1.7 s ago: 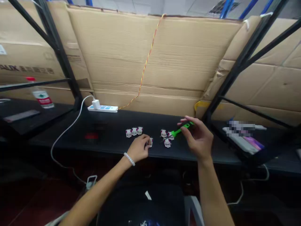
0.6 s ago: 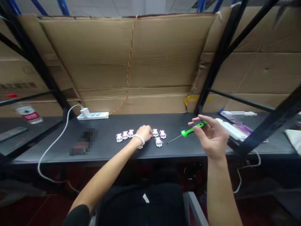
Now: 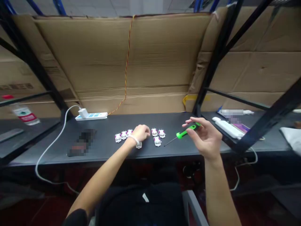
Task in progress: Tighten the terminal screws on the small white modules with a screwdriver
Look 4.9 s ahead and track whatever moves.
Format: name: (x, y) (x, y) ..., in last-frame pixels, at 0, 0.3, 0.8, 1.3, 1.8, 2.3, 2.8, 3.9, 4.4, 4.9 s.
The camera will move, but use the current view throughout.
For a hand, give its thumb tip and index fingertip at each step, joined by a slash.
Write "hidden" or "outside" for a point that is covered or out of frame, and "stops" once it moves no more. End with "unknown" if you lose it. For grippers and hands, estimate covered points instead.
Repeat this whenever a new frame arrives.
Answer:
green and black screwdriver: (182, 134) (179, 135) (176, 136) (174, 137) (172, 138) (158, 134) (150, 135) (140, 133) (137, 133) (140, 133)
left hand: (147, 135)/(149, 136) (141, 140)/(142, 143) (140, 144)/(140, 147) (139, 144)/(141, 147) (138, 144)/(141, 147) (141, 146)/(141, 148) (142, 148)/(142, 149) (142, 148)/(142, 149) stops
right hand: (186, 129)/(190, 119) (184, 130)/(187, 120) (180, 132)/(183, 121) (179, 133)/(181, 122) (175, 135)/(176, 124) (162, 131)/(164, 119) (154, 132)/(155, 119) (138, 128)/(137, 116) (138, 127)/(131, 116) (139, 127)/(137, 117)

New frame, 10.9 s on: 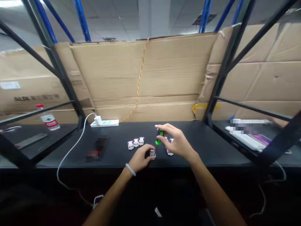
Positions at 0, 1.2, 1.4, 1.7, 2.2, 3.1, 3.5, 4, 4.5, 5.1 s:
green and black screwdriver: (158, 142) (207, 139) (205, 139) (207, 139) (211, 139) (209, 140) (212, 141) (183, 152) (177, 160) (173, 154)
small white and pink module: (152, 153) (148, 141) stops
small white and pink module: (170, 152) (165, 153) (158, 153) hidden hidden hidden hidden (157, 153) stops
tiny metal terminal screw: hidden (174, 150) (174, 150) (174, 150) hidden hidden hidden (166, 145) (162, 147) (161, 143)
left hand: (153, 158)/(155, 151) (163, 155)/(165, 154) (158, 156)/(158, 155) (167, 150)/(171, 151) (169, 151)/(174, 155) (171, 151)/(173, 157) (172, 149)/(174, 152) (167, 143)/(167, 145) (162, 147)/(164, 147) (162, 145)/(162, 144)
right hand: (160, 136)/(156, 127) (216, 134)/(222, 123) (215, 135)/(220, 124) (216, 135)/(222, 124) (221, 135)/(227, 124) (216, 135)/(221, 124) (221, 133)/(222, 122) (170, 147)/(170, 146) (168, 149)/(164, 146) (166, 147)/(163, 146)

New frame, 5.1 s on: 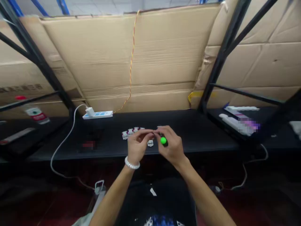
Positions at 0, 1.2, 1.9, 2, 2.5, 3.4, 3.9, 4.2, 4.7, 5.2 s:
green and black screwdriver: (165, 142) (173, 141) (175, 141) (178, 139) (175, 142) (177, 139) (177, 139) (174, 143) (173, 154) (171, 158)
tiny metal terminal screw: (154, 132) (161, 135) (162, 133) (164, 130) (161, 132) (163, 131) (163, 133) (158, 138) (153, 146) (151, 147)
left hand: (153, 134)/(154, 133) (149, 186)/(151, 190) (151, 189)/(152, 190) (150, 188)/(153, 188) (148, 206)/(151, 202) (149, 197)/(152, 201) (151, 189)/(157, 193) (149, 160)/(155, 162) (148, 148)/(152, 151) (145, 147)/(150, 151)
right hand: (158, 135)/(155, 134) (161, 136)/(159, 137) (163, 135)/(162, 135) (165, 134)/(162, 132) (163, 136)/(159, 135) (165, 135)/(161, 133) (164, 136)/(163, 136) (161, 140)/(160, 141) (158, 148)/(153, 148) (156, 151)/(150, 151)

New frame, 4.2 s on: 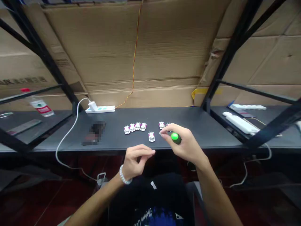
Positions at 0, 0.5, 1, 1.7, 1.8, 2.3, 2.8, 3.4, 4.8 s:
green and black screwdriver: (176, 139) (175, 149) (173, 152) (172, 153) (172, 154) (169, 157) (169, 157) (164, 139) (160, 140)
tiny metal terminal screw: (160, 133) (155, 140) (153, 142) (153, 141) (153, 141) (151, 143) (151, 143) (152, 135) hidden
left hand: (150, 155)/(156, 156) (150, 142)/(154, 145) (148, 141)/(152, 145) (146, 141)/(151, 143) (148, 141)/(151, 143) (149, 143)/(152, 145) (150, 140)/(150, 143) (149, 135)/(151, 137) (150, 138)/(152, 141)
right hand: (163, 135)/(162, 136) (160, 142)/(156, 142) (158, 145)/(153, 144) (158, 145)/(152, 144) (158, 144)/(152, 143) (160, 145)/(151, 143) (161, 146)/(152, 146) (153, 138)/(153, 138) (153, 140)/(152, 140)

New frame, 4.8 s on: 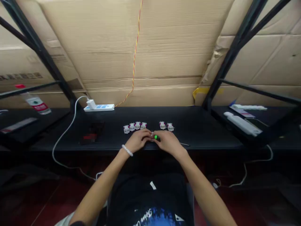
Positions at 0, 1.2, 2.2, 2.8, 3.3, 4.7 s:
green and black screwdriver: (161, 139) (179, 128) (160, 139) (159, 138) (162, 136) (160, 139)
left hand: (150, 137)/(153, 140) (152, 140)/(155, 135) (152, 140)/(155, 135) (152, 140)/(155, 134) (152, 140)/(153, 136) (151, 136)/(152, 138)
right hand: (153, 140)/(153, 139) (168, 129)/(167, 127) (157, 138)/(154, 138) (156, 137)/(154, 135) (157, 136)/(154, 135) (155, 138)/(152, 138)

